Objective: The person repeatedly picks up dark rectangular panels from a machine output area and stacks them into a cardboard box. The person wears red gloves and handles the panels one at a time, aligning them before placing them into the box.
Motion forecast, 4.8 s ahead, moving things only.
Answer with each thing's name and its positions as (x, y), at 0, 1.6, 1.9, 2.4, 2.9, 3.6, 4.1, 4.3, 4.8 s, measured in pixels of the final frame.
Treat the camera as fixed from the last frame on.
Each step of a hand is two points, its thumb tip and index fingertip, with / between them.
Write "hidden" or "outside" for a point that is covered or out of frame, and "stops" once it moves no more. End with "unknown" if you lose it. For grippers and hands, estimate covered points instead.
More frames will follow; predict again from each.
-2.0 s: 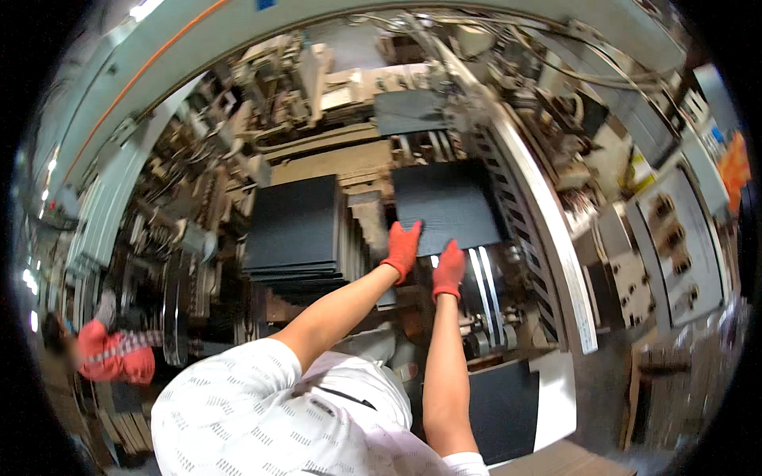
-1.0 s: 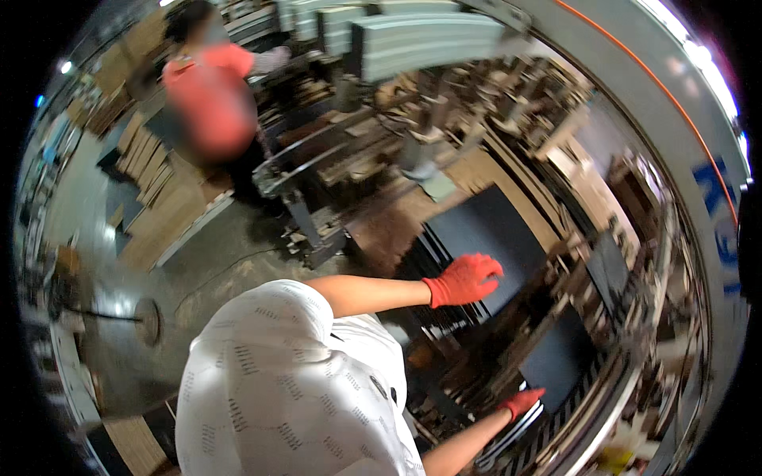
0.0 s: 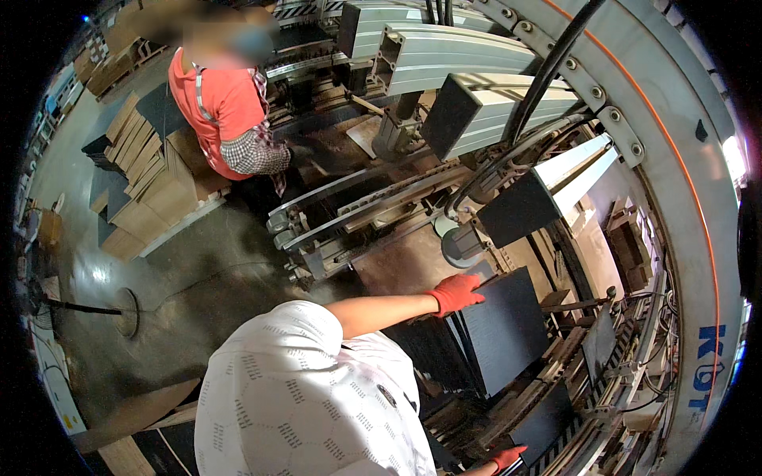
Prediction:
dark wood-grain panel: (543, 424) (543, 424) (542, 438) outside outside outside outside stops
dark wood-grain panel: (504, 328) (485, 332) (513, 358) (538, 415) (541, 426) stops
left hand: (482, 299)/(472, 289) (453, 308)/(456, 296) (480, 330)/(483, 320) (522, 397)/(524, 388) (526, 416)/(524, 406) (531, 411)/(524, 405) (530, 422)/(526, 409) (517, 425)/(523, 411) (468, 300)/(465, 288)
right hand: (524, 441)/(508, 447) (507, 430)/(510, 428) (510, 450)/(514, 444) outside outside outside outside (480, 475)/outside (502, 440)/(509, 449)

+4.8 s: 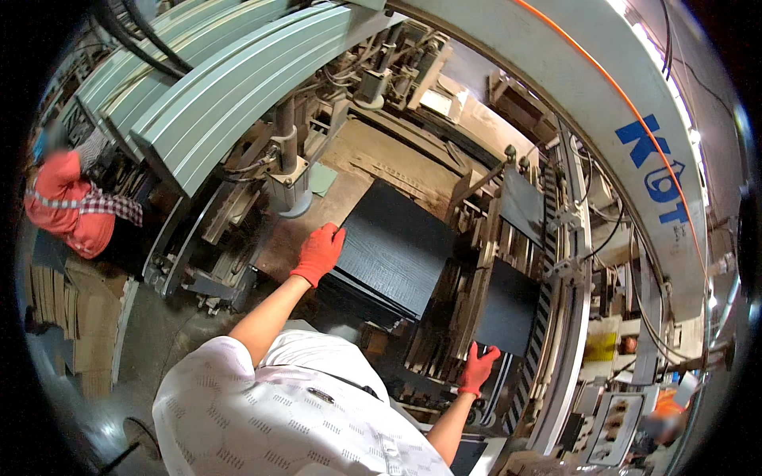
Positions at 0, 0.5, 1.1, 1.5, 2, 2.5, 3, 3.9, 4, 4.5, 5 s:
dark wood-grain panel: (508, 307) (508, 307) (508, 307) (518, 325) (464, 450) outside (434, 471) (451, 464) stops
dark wood-grain panel: (394, 246) (400, 247) (350, 258) (402, 268) (500, 313) (503, 310) (501, 310) (508, 311) (508, 311) (508, 311) (501, 328)
dark wood-grain panel: hidden hidden (410, 252) (410, 252) (410, 252) (410, 252) (410, 252) (410, 252) (396, 250) (355, 258) (386, 268)
left hand: (345, 237)/(337, 229) (348, 228)/(338, 218) (303, 254)/(306, 243) (362, 256)/(362, 251) (483, 309)/(474, 305) (490, 303)/(486, 299) (491, 301)/(487, 296) (356, 233)/(348, 218) (350, 231)/(339, 227) (303, 250)/(300, 249) (342, 261)/(344, 255)
right hand: (476, 347)/(490, 351) (471, 348)/(485, 351) (482, 344)/(487, 353) (503, 356)/(503, 350) outside outside outside (487, 340)/(483, 341) (489, 333)/(486, 336) (490, 335)/(489, 335) (487, 362)/(486, 353)

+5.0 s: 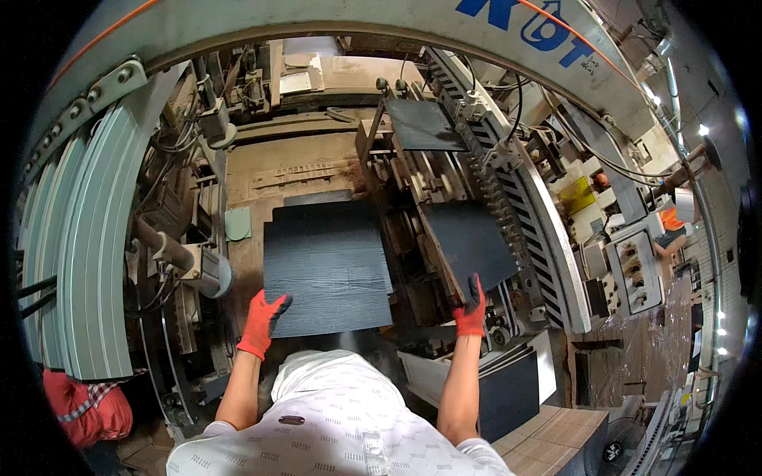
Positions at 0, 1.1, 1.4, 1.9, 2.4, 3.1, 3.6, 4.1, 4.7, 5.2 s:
dark wood-grain panel: (469, 246) (514, 440) (506, 422) (509, 390) stops
dark wood-grain panel: (326, 276) (474, 230) (476, 230) (467, 224) (470, 227) (470, 227) (470, 227) (472, 285) (518, 396) (545, 410)
dark wood-grain panel: (327, 211) (327, 211) (327, 211) (327, 211) (327, 211) (318, 254) (295, 286) (352, 277) (477, 235) (485, 236)
left hand: (289, 297)/(288, 289) (449, 236)/(442, 233) (446, 231)/(440, 228) (440, 232)/(434, 228) (367, 261)/(364, 249) (287, 271)/(275, 271) (262, 301)/(264, 304) (303, 294)/(305, 289) (440, 239)/(433, 243) (444, 231)/(438, 232)
right hand: (478, 283)/(473, 274) outside (497, 465)/(503, 459) (508, 433)/(502, 444) (482, 316)/(470, 314) (469, 258)/(470, 257) (468, 260)/(470, 258) (492, 332)/(485, 324) (486, 458)/(489, 453) (501, 459)/(508, 453)

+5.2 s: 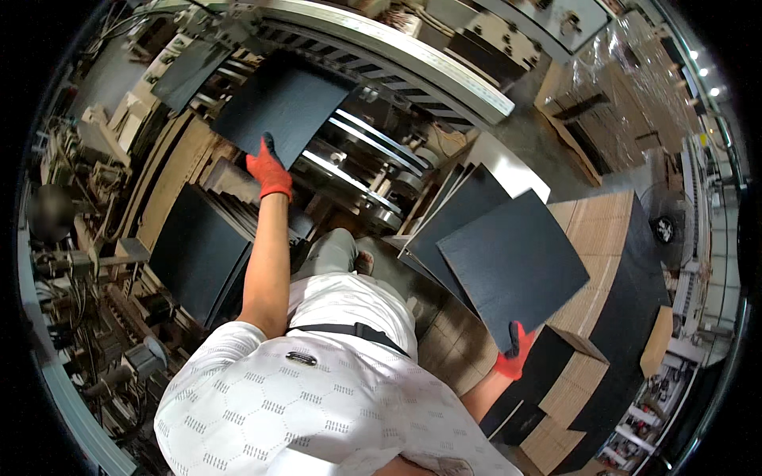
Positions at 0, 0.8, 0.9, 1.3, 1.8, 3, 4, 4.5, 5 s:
dark wood-grain panel: (513, 267) (413, 282) (413, 282) (413, 282) (413, 282) hidden hidden hidden hidden
dark wood-grain panel: (282, 109) (269, 116) (269, 116) (269, 116) (269, 116) (428, 199) (489, 250) (496, 237) (496, 237)
dark wood-grain panel: (198, 252) (198, 252) (198, 252) (198, 252) (201, 258) (272, 132) (290, 111) stops
left hand: (266, 135)/(265, 139) (274, 150)/(274, 153) (248, 180)/(245, 177) (189, 291)/(187, 298) (189, 301)/(197, 300) (258, 161)/(255, 166) (275, 135)/(268, 141) (264, 184)/(253, 177) (194, 290)/(200, 296)
right hand: (516, 325)/(525, 309) (516, 275)/(525, 284) (504, 245)/(512, 253) (304, 150)/(308, 147) (306, 139)/(305, 132) (478, 282)/(483, 256) (502, 306)/(502, 294) (425, 229)/(430, 234) (348, 131)/(333, 111)

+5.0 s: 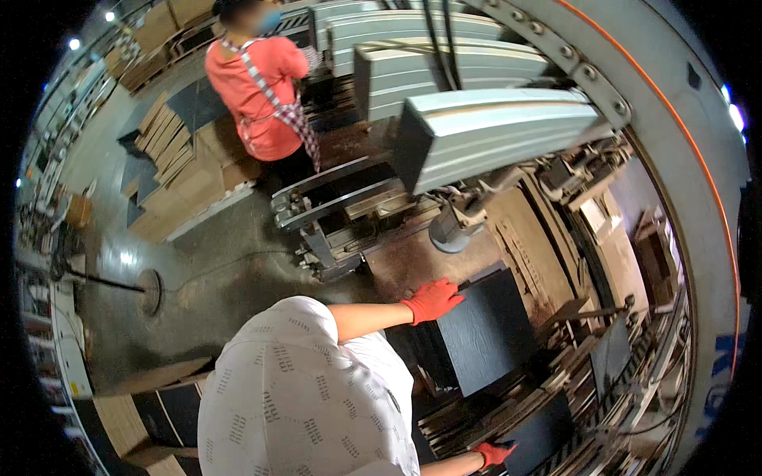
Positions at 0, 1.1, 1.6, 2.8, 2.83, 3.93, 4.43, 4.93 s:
dark wood-grain panel: (538, 436) (531, 443) outside outside outside outside stops
dark wood-grain panel: (486, 331) (466, 325) (527, 426) (536, 427) (534, 425) (541, 431) (539, 438) (492, 475)
dark wood-grain panel: hidden (486, 332) (486, 332) (486, 332) (486, 332) (476, 323) (456, 312) (508, 392)
left hand: (461, 299)/(451, 294) (440, 297)/(444, 296) (518, 412)/(511, 406) (531, 421)/(525, 414) (529, 422)/(521, 416) (449, 286)/(438, 277) (432, 286)/(433, 285) (492, 367)/(492, 365)
right hand: (492, 453)/(512, 446) (498, 461)/(501, 457) outside outside outside (512, 438)/(508, 439) (509, 447)/(507, 445) outside

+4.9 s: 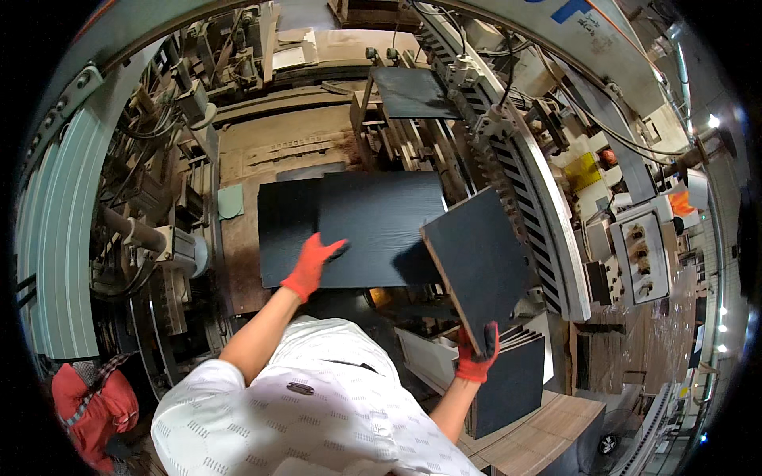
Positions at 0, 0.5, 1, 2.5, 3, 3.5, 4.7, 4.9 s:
dark wood-grain panel: (479, 264) (509, 376) (509, 402) hidden hidden (510, 387) hidden hidden
dark wood-grain panel: (381, 228) (449, 201) (452, 198) (462, 194) (462, 194) (468, 224) (512, 394) (506, 392)
dark wood-grain panel: (287, 226) (287, 226) (287, 226) (287, 226) (240, 297) (325, 253) (486, 218) (488, 219)
left hand: (343, 242)/(344, 239) (432, 209)/(419, 212) (431, 198)/(423, 199) (268, 240)/(259, 245) (264, 285)/(255, 277) (299, 257)/(301, 250) (434, 198)/(427, 194) (435, 198)/(428, 195)
right hand: (495, 328)/(488, 319) (486, 446)/(488, 439) (483, 454)/(498, 446) (453, 229)/(460, 214) (452, 232)/(454, 227) (484, 262)/(475, 259) (495, 447)/(506, 438) (485, 441)/(495, 435)

